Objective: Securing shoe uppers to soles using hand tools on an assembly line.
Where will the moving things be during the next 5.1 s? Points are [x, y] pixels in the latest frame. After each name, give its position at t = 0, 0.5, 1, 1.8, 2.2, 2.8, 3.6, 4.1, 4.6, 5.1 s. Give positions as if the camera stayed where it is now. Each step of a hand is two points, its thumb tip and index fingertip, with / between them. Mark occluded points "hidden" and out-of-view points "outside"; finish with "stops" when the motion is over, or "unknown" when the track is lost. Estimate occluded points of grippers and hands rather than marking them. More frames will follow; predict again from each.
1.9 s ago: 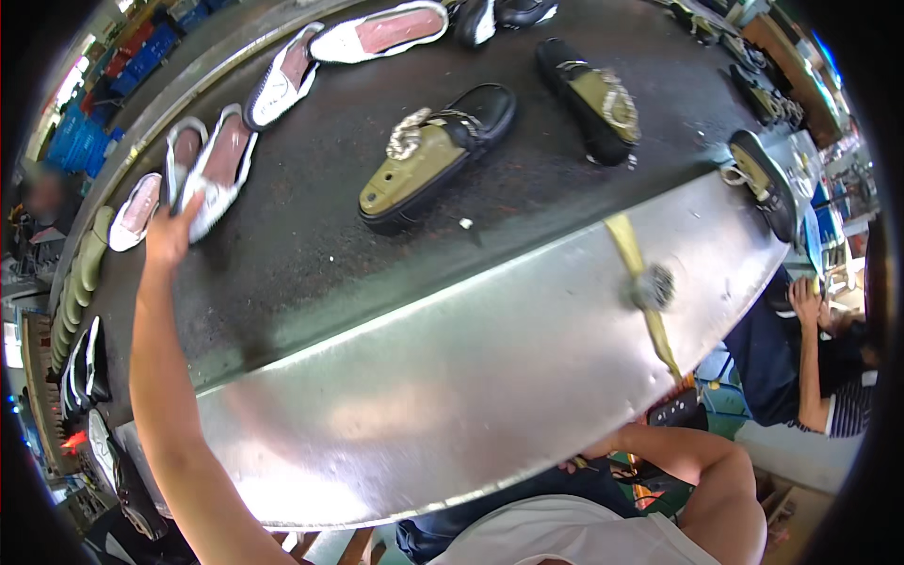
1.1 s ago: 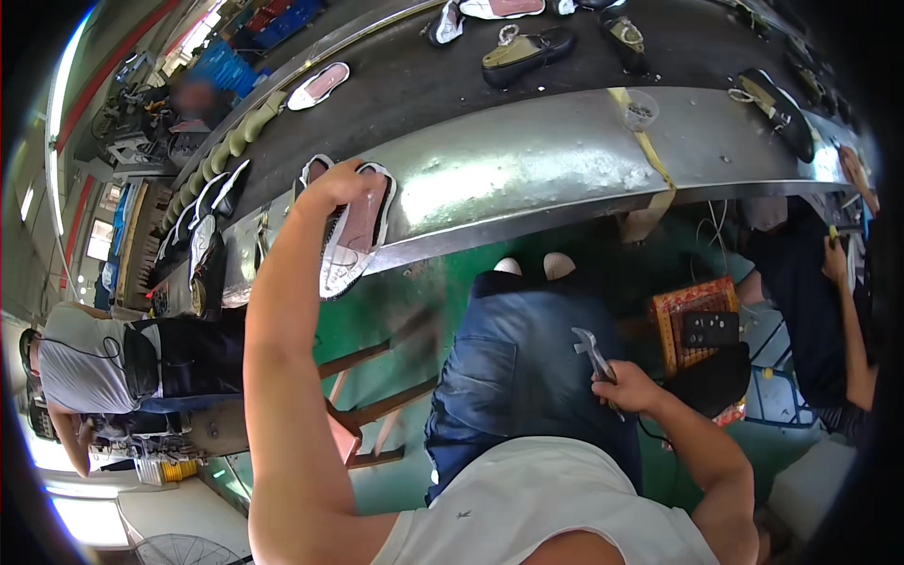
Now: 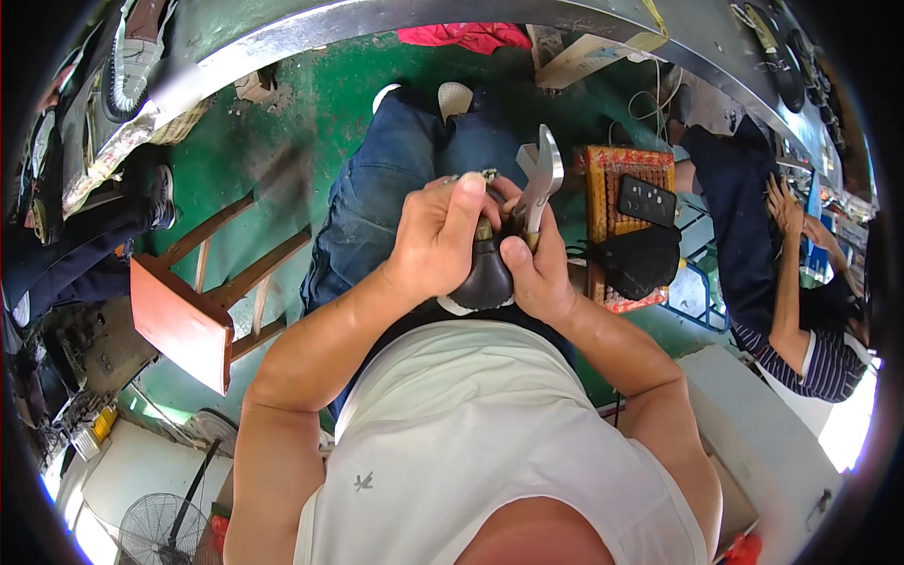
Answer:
metal lasting pliers: [537, 184] [516, 159] [556, 99] [519, 267] [497, 252] [503, 219] [515, 179] [568, 205] [524, 234] [499, 219]
black loafer on a last: [480, 261] [488, 195] [483, 190] [492, 216] [480, 217] [481, 207] [483, 211] [477, 200] [476, 218] [470, 223]
left hand: [469, 178]/[490, 221] [449, 119]/[474, 140] [462, 205]/[449, 171] [473, 278]/[438, 210] [426, 213]/[452, 208] [452, 223]/[440, 188] [463, 243]/[436, 195] [440, 239]/[446, 132] [453, 229]/[453, 201] [446, 197]/[451, 175]
right hand: [501, 244]/[507, 195] [491, 252]/[504, 160] [497, 165]/[519, 121] [552, 292]/[538, 258] [534, 274]/[534, 259] [541, 244]/[533, 209] [526, 211]/[538, 212] [563, 229]/[552, 233] [543, 274]/[538, 261] [519, 252]/[530, 244]

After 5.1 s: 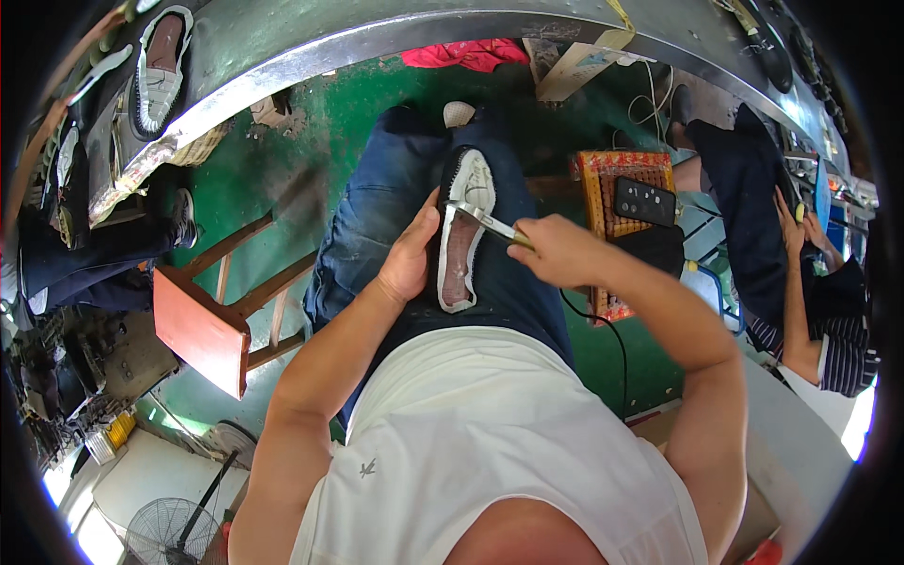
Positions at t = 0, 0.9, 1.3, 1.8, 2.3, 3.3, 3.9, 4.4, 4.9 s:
metal lasting pliers: [492, 225] [528, 208] [484, 209] [485, 271] [513, 248] [522, 209] [508, 209] [531, 169] [503, 174]
black loafer on a last: [463, 229] [472, 221] [469, 223] [463, 226] [470, 219] outside outside hidden hidden
black loafer on a last: [161, 69] [161, 69] [161, 69] [161, 69] [161, 69] [161, 69] [163, 106] [446, 227] [456, 246]
left hand: [440, 206]/[448, 187] [467, 217]/[475, 179] [470, 224]/[441, 182] [474, 222]/[468, 191] [462, 268]/[433, 212] outside [179, 41]/[174, 47] [444, 260]/[403, 169] [455, 283]/[422, 188]
right hand: [512, 255]/[523, 247] [529, 223]/[522, 244] [504, 224]/[517, 231] [512, 291]/[521, 273] [530, 276]/[539, 282] [534, 216]/[529, 238] [520, 218]/[517, 238] [503, 221]/[505, 198] [474, 218]/[470, 205]

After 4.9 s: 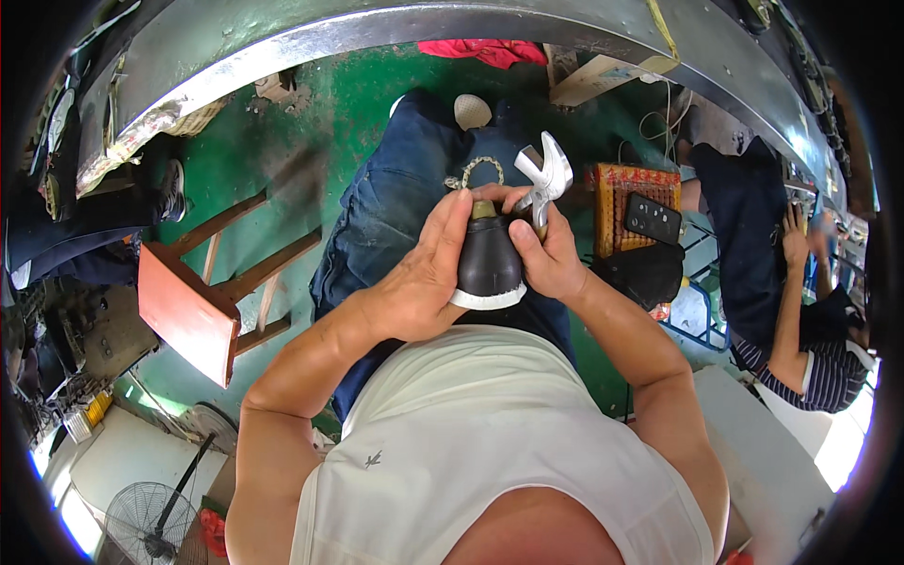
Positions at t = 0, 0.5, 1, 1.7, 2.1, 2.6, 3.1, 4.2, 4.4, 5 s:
metal lasting pliers: [542, 184] [521, 167] [536, 202] [516, 260] [499, 248] [521, 225] [498, 180] [568, 214] [533, 236] [502, 223]
black loafer on a last: [487, 251] [492, 205] [481, 235] [499, 231] [488, 225] [492, 210] [485, 216] [475, 209] [486, 223] [481, 216]
left hand: [476, 287]/[462, 188] [477, 255]/[463, 175] [452, 215]/[462, 215] [481, 279]/[455, 216] [435, 210]/[467, 206] [459, 215]/[454, 184] [471, 233]/[479, 195] [495, 117]/[475, 128] [451, 172]/[465, 182] [470, 186]/[455, 176]
right hand: [509, 225]/[503, 209] [506, 253]/[518, 176] [501, 236]/[507, 213] [554, 286]/[548, 264] [532, 277]/[544, 266] [533, 262]/[537, 245] [513, 205]/[527, 206] [565, 246]/[555, 227] [552, 275]/[544, 249] [507, 255]/[517, 252]

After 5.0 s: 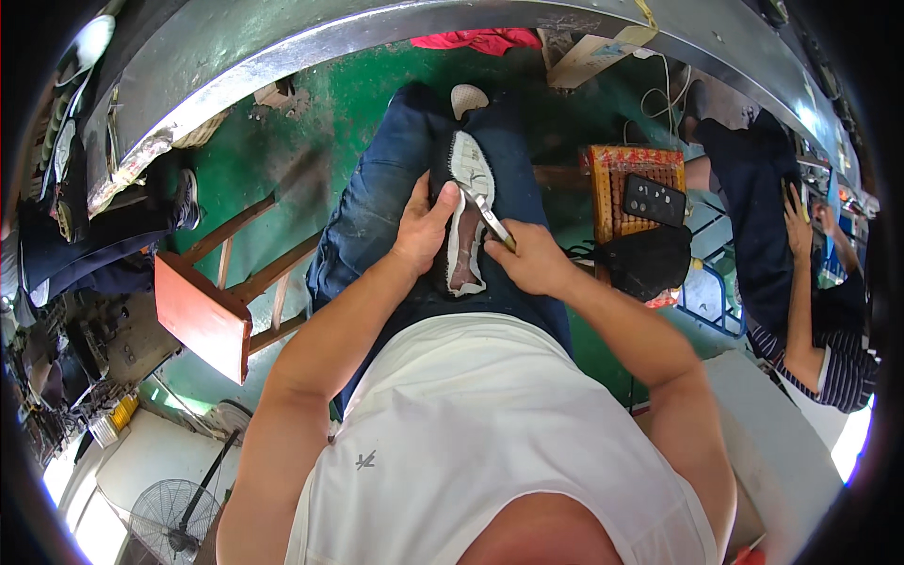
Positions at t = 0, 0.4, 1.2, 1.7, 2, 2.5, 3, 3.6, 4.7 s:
metal lasting pliers: [489, 218] [503, 202] [530, 189] [515, 252] [524, 209] [536, 220] [531, 205] [536, 164] hidden
black loafer on a last: [466, 212] [476, 216] [469, 218] [478, 218] [474, 213] [473, 213] outside outside outside
left hand: [451, 184]/[442, 173] [472, 184]/[462, 176] [482, 195]/[441, 183] [484, 223]/[446, 184] [473, 244]/[428, 191] [488, 220]/[449, 181] outside outside unknown
right hand: [494, 249]/[506, 245] [495, 221]/[499, 244] [530, 219]/[545, 227] [531, 269]/[546, 277] [541, 242]/[552, 257] [543, 227]/[532, 245] [541, 208]/[531, 230] [543, 164]/[534, 189] [522, 141]/[518, 165]

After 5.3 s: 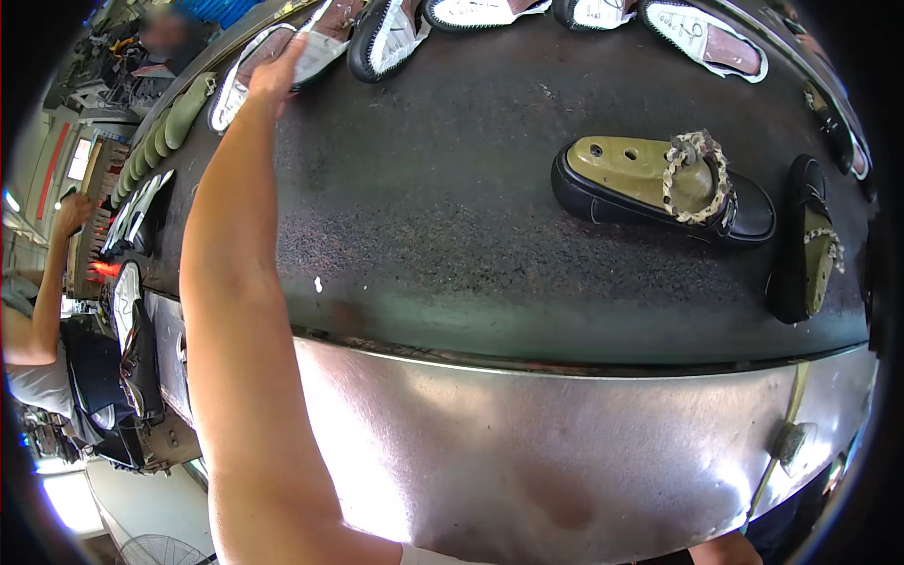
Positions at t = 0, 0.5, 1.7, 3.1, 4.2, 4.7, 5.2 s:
metal lasting pliers: hidden [601, 519] [634, 539] [591, 564] outside outside [601, 559]
black loafer on a last: [322, 40] [194, 215] outside outside outside [559, 559] outside
left hand: [302, 37]/[289, 55] [198, 290]/[225, 254] outside/[584, 527] outside/[542, 541] outside/[538, 544] [526, 560]/[529, 536] outside/[563, 554]
right hand: [611, 466]/[604, 478] [608, 520]/[595, 535] [609, 555]/[611, 544] outside/[577, 556] outside outside outside

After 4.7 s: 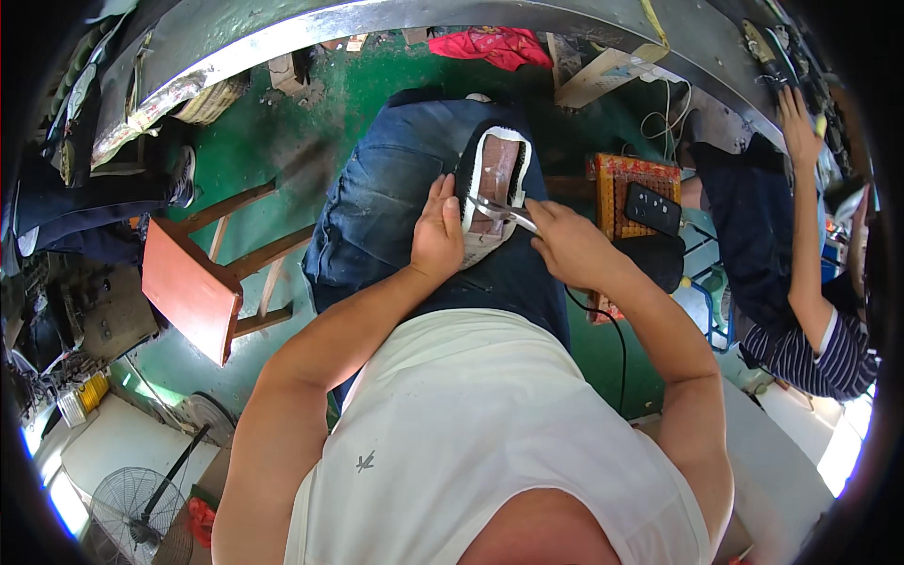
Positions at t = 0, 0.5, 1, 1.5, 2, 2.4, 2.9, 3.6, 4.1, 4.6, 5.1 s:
metal lasting pliers: [506, 213] [546, 188] [513, 181] [572, 214] [521, 213] [502, 202] [505, 193] [503, 181] [500, 253] [539, 216] [552, 218]
black loafer on a last: [492, 195] [498, 194] [491, 199] [486, 149] [491, 200] [477, 203] [484, 198] [490, 202] [486, 201] [490, 200] [426, 115]
left hand: [450, 199]/[447, 179] [479, 215]/[493, 179] [470, 238]/[444, 186] [506, 145]/[483, 85] [470, 201]/[467, 189] [451, 176]/[465, 164] [476, 187]/[461, 146] [487, 196]/[462, 157] [493, 196]/[485, 160] [475, 249]/[451, 189] [372, 160]/[381, 105]
right hand: [535, 244]/[531, 214] [552, 227]/[564, 228] [526, 212]/[536, 213] [563, 236]/[557, 230] [546, 245]/[543, 224] [521, 236]/[535, 232] [506, 229]/[514, 244] [523, 198]/[534, 207] [524, 278]/[534, 261] [551, 256]/[550, 248] [550, 229]/[543, 238]

